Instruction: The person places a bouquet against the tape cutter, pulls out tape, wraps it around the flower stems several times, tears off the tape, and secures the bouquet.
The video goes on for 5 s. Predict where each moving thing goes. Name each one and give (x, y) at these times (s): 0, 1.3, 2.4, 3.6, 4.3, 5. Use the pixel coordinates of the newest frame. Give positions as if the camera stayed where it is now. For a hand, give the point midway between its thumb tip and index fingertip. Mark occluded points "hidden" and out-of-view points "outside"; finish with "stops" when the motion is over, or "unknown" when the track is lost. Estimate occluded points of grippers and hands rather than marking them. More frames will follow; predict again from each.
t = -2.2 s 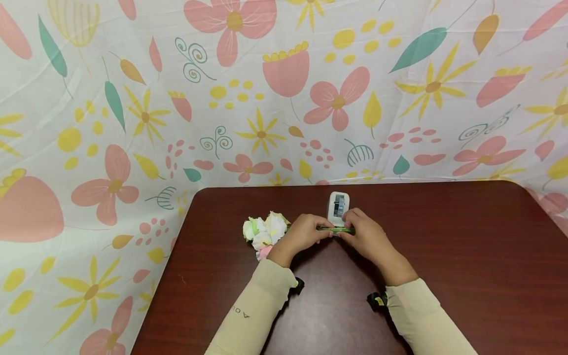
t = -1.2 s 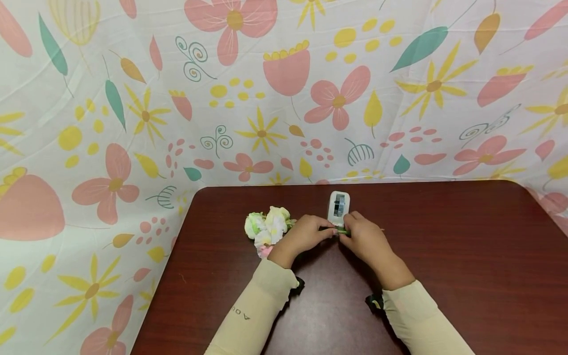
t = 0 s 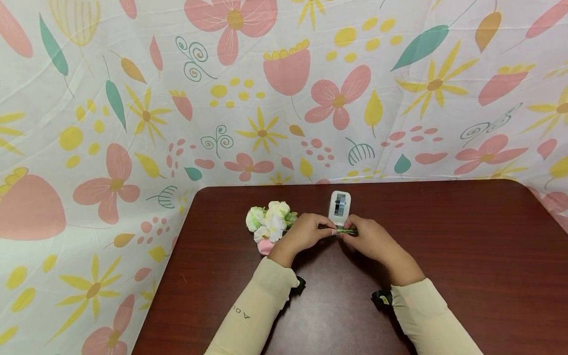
right hand: (353, 233) (351, 233) (351, 231) (359, 213) (357, 208) (356, 208)

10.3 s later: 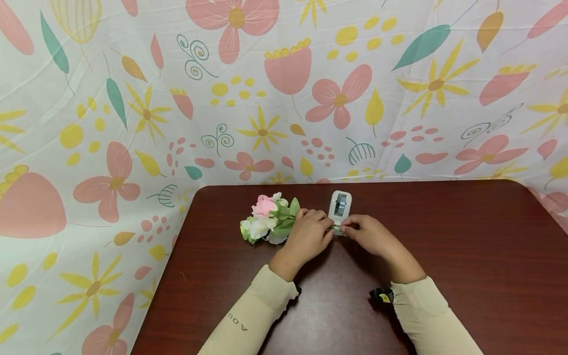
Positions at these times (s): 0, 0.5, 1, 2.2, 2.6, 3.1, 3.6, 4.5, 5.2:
right hand: (350, 229) (350, 228) (352, 228) (349, 230) (352, 220) (359, 209) (358, 206) stops

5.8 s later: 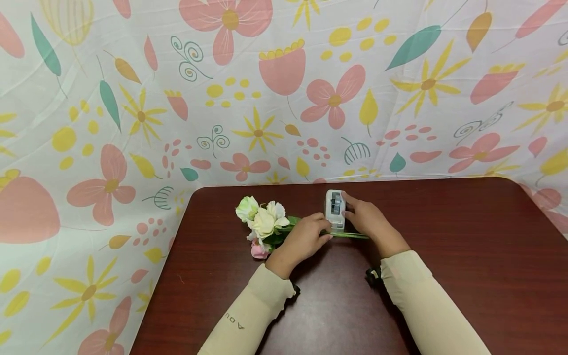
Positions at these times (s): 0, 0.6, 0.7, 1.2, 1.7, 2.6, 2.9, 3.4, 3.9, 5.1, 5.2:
left hand: (342, 236) (341, 241) (342, 241) (342, 237) (341, 237) (342, 232) (334, 235) (336, 235) (338, 233) (339, 225) (339, 225)
right hand: (352, 201) (352, 201) (352, 200) (355, 218) (347, 240) (349, 237) (348, 237) (348, 236) (346, 234) stops

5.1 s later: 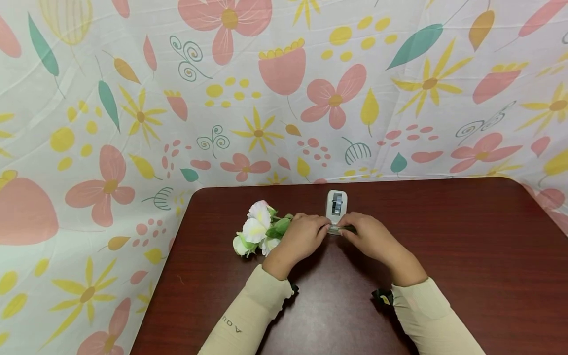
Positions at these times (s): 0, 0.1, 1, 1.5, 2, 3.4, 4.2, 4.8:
left hand: (340, 225) (339, 225) (340, 229) (341, 229) (341, 230) (342, 231) (342, 237) (343, 236)
right hand: (348, 231) (348, 231) (352, 231) (348, 228) (349, 231) (354, 214) (352, 217) (353, 224)

